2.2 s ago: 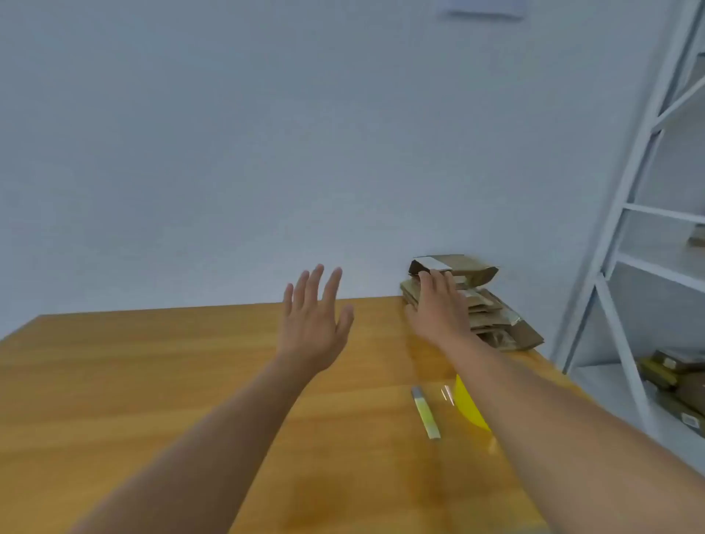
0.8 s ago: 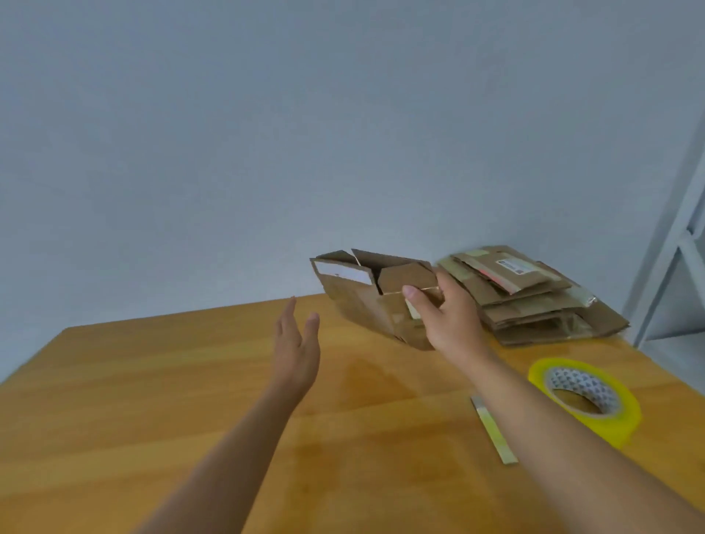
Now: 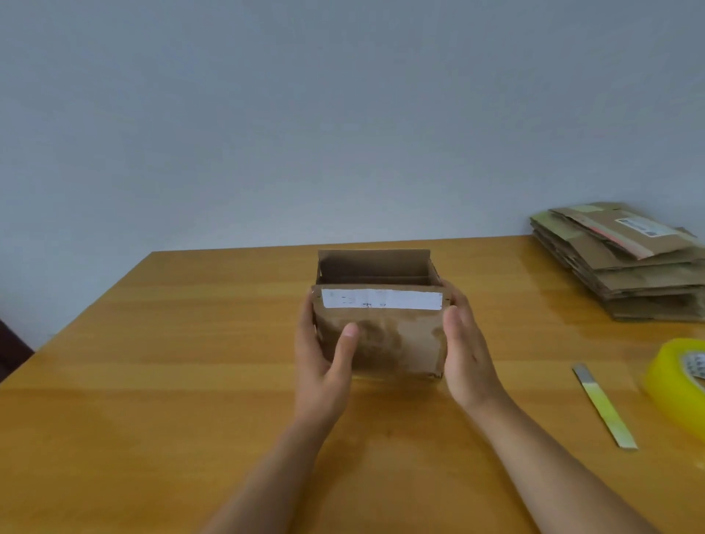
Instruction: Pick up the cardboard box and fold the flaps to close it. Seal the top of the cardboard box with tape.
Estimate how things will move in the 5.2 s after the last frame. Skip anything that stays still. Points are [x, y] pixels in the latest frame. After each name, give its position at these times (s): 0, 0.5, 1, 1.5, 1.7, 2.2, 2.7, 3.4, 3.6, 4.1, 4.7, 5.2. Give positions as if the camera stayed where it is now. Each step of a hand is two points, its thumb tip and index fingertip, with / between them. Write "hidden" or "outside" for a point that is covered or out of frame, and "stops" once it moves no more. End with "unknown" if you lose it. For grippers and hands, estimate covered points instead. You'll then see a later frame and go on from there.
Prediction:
small cardboard box with white label: [378, 317] [393, 304] [393, 303] [391, 307] [394, 308] [397, 313] [395, 313] [403, 315] [405, 317] [408, 312] [502, 324] [504, 321]
yellow roll of packing tape: [685, 384] [685, 384] [685, 384] [685, 384] [685, 384] [685, 384] [685, 384] [685, 384] [685, 384] [685, 384] [685, 384] outside
left hand: [352, 325]/[316, 288] [366, 317]/[346, 275] [335, 294]/[357, 300] [340, 291]/[314, 259] [338, 291]/[325, 245] [346, 289]/[354, 275] [345, 293]/[350, 281] [354, 293]/[359, 297] [362, 300]/[362, 297] [422, 315]/[401, 289] [514, 320]/[493, 293] [516, 334]/[489, 292]
right hand: [442, 305]/[427, 278] [428, 316]/[440, 272] [450, 293]/[434, 274] [440, 290]/[457, 259] [440, 288]/[458, 242] [439, 290]/[435, 268] [433, 296]/[435, 267] [424, 316]/[434, 278] [423, 327]/[433, 277] [426, 329]/[446, 270] [589, 352]/[602, 312] [690, 417]/[702, 382]

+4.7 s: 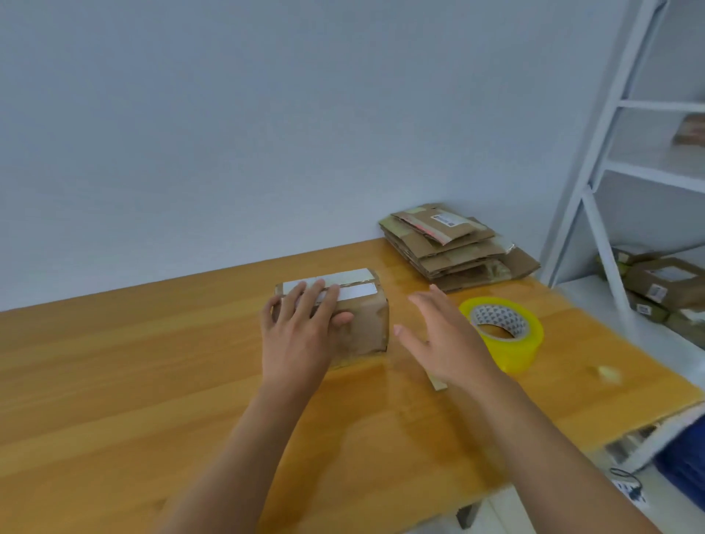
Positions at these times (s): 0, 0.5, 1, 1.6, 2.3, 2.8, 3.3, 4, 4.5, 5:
small cardboard box with white label: [333, 315] [333, 312] [288, 317] [236, 336] [236, 339] [237, 339] [233, 339] [238, 336] stops
yellow roll of packing tape: [501, 333] [493, 329] [442, 283] [262, 265] [260, 281] [254, 281] [251, 282] [228, 264] [242, 269] [246, 266]
left hand: [340, 310]/[326, 291] [345, 321]/[324, 291] [300, 321]/[279, 295] [222, 327]/[188, 288] [189, 316]/[185, 317] [181, 310]/[177, 319] [181, 308]/[171, 321] [139, 288]/[146, 305] [143, 290]/[152, 303] [146, 300]/[140, 311]
right hand: [397, 322]/[406, 290] [476, 353]/[482, 326] [418, 317]/[426, 292] [224, 298]/[225, 252] [221, 311]/[228, 274] [217, 310]/[231, 272] [216, 331]/[232, 268] [212, 266]/[187, 222] [220, 247]/[216, 199] [233, 263]/[233, 236]

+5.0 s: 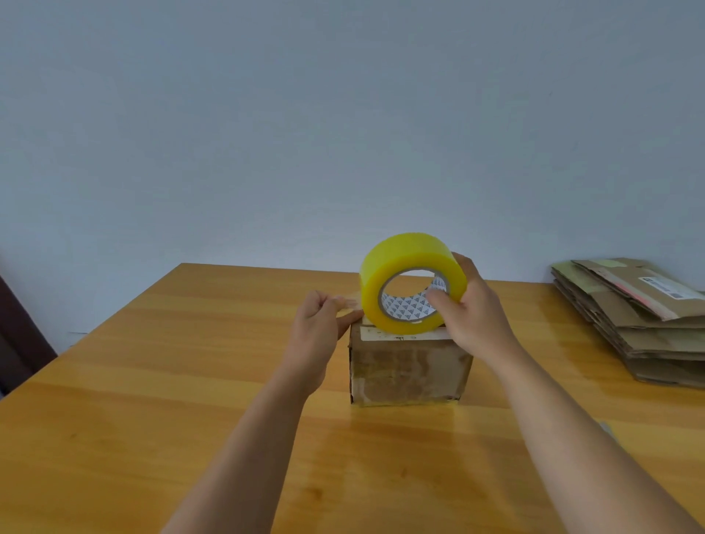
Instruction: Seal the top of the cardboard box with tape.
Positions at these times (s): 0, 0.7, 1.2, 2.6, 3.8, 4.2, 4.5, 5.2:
yellow roll of packing tape: [413, 283] [408, 284] [405, 287] [413, 284] [412, 284] [411, 284] [403, 283] [430, 284]
left hand: [344, 299]/[341, 308] [331, 324]/[327, 331] [326, 327]/[329, 334] [334, 341]/[333, 353] [383, 342]/[348, 321] [383, 344]/[348, 320] [376, 337]/[343, 310] [385, 331]/[361, 309]
right hand: [428, 285]/[433, 257] [424, 286]/[431, 276] [417, 294]/[425, 286] [425, 283]/[436, 275] [422, 296]/[437, 273] [418, 299]/[437, 271] [406, 299]/[430, 271] [431, 303]/[451, 279]

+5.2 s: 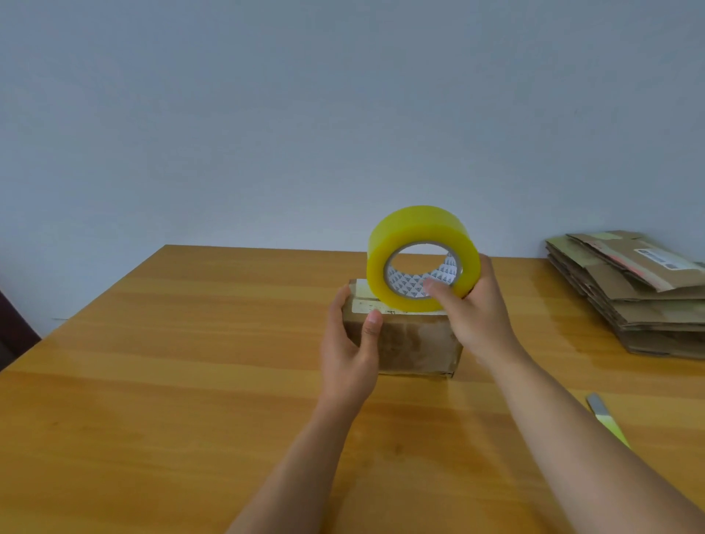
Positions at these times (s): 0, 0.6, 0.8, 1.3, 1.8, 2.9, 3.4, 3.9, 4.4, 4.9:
small cardboard box with white label: [401, 330] [389, 327] [385, 328] [389, 328] [386, 328] [388, 328] [384, 328] [381, 328] [349, 337] [345, 339]
yellow roll of packing tape: [423, 259] [435, 258] [428, 258] [437, 261] [430, 262] [433, 264] [446, 267] [450, 269] [403, 280] [421, 281]
left hand: [376, 308]/[351, 287] [362, 306]/[341, 280] [360, 308]/[346, 281] [381, 312]/[350, 282] [384, 308]/[363, 264] [417, 320]/[387, 280] [421, 332]/[399, 292] [414, 323]/[393, 299] [376, 333]/[360, 318] [377, 337]/[360, 310]
right hand: [424, 278]/[445, 253] [435, 277]/[447, 262] [428, 278]/[441, 263] [442, 281]/[448, 271] [423, 279]/[449, 256] [437, 279]/[448, 262] [434, 293]/[432, 299] [442, 292]/[441, 292] [403, 301]/[404, 297] [413, 302]/[413, 299]

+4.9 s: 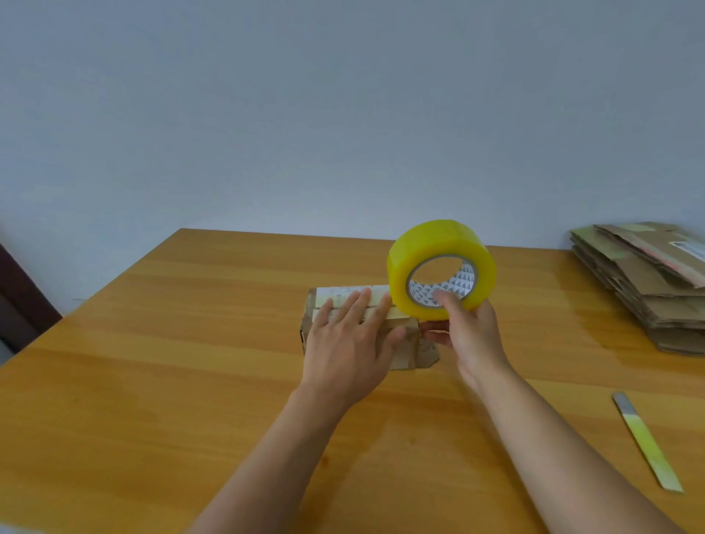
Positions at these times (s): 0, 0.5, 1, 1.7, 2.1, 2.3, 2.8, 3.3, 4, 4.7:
small cardboard box with white label: [361, 327] [361, 326] [361, 324] [358, 322] [355, 322] [350, 319] [320, 314] [310, 315] stops
yellow roll of packing tape: [442, 270] [483, 286] [483, 298] [471, 305] [476, 303] [481, 309] [479, 317] [471, 318] [479, 318] [467, 318]
left hand: [395, 326]/[377, 299] [392, 326]/[379, 305] [405, 327]/[392, 293] [417, 321]/[407, 295] [413, 319]/[414, 294] [405, 317]/[406, 302] [373, 307]/[375, 291] [364, 328]/[363, 293] [368, 322]/[367, 283] [367, 324]/[365, 283]
right hand: [433, 291]/[432, 288] [479, 300]/[482, 287] [480, 312]/[483, 298] [471, 317]/[476, 310] [474, 318]/[475, 313] [487, 318]/[493, 311] [489, 322]/[493, 315] [474, 324]/[496, 313] [495, 327]/[517, 313] [504, 370]/[543, 347]

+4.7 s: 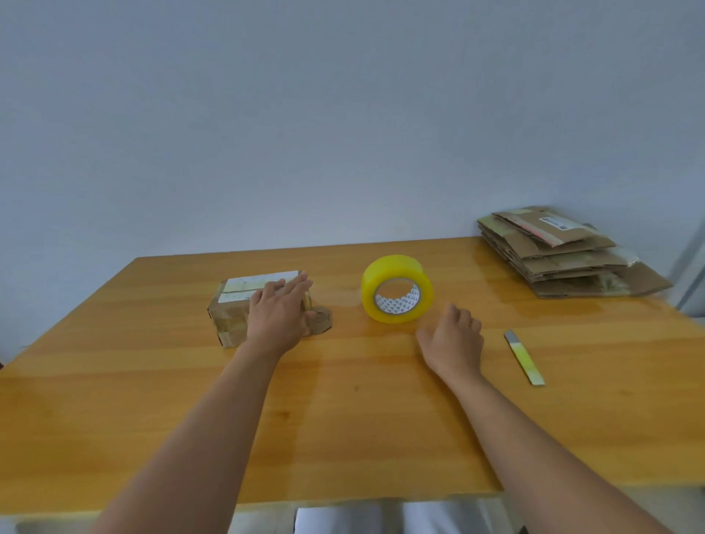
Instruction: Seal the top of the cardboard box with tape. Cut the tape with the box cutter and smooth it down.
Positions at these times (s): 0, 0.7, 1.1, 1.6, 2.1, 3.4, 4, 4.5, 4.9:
yellow box cutter: [524, 358] [431, 353] [377, 333] [321, 274] [335, 279] [331, 296] [326, 301] [338, 302] [328, 372]
left hand: [312, 307]/[307, 275] [323, 310]/[314, 279] [312, 313]/[307, 280] [309, 314]/[304, 277] [308, 318]/[303, 284] [299, 311]/[302, 284] [298, 311]/[302, 286] [293, 310]/[301, 285] [290, 308]/[302, 283]
right hand: [422, 325]/[450, 305] [447, 361]/[436, 346] [387, 352]/[374, 336] [326, 275]/[319, 262] [335, 279]/[331, 265] [323, 298]/[318, 289] [317, 299]/[313, 292] [340, 300]/[330, 296] [328, 370]/[332, 364]

